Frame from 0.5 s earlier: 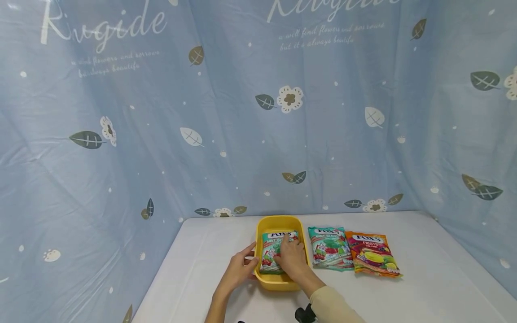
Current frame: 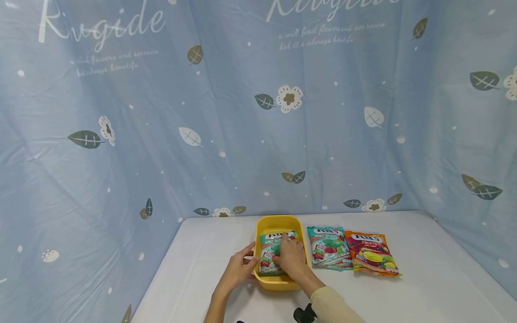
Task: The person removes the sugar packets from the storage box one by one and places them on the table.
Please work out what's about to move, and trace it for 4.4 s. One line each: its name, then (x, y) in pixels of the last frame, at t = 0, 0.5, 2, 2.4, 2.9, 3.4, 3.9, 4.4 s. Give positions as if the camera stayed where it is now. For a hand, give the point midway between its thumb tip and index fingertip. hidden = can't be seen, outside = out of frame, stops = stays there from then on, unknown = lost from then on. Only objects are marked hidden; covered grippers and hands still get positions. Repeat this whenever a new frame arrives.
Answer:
green Fox's mint candy packet: (277, 252) (276, 252) (275, 252) (276, 252) (277, 250) (284, 250) (291, 249) (302, 248)
right hand: (277, 249) (278, 240) (275, 237) (275, 237) (276, 236) (284, 233) (292, 231) (305, 230)

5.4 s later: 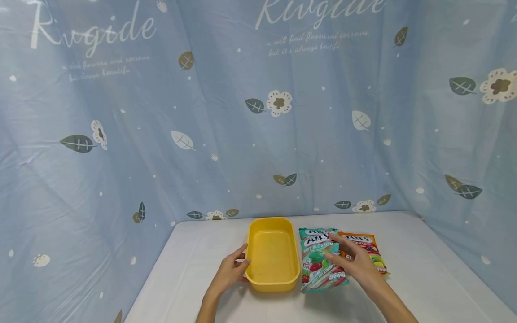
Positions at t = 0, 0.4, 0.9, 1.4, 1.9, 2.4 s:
green Fox's mint candy packet: (323, 263) (325, 272) (326, 284) (328, 290) (330, 291) (330, 296)
right hand: (327, 244) (329, 253) (330, 264) (333, 270) (335, 273) (334, 285)

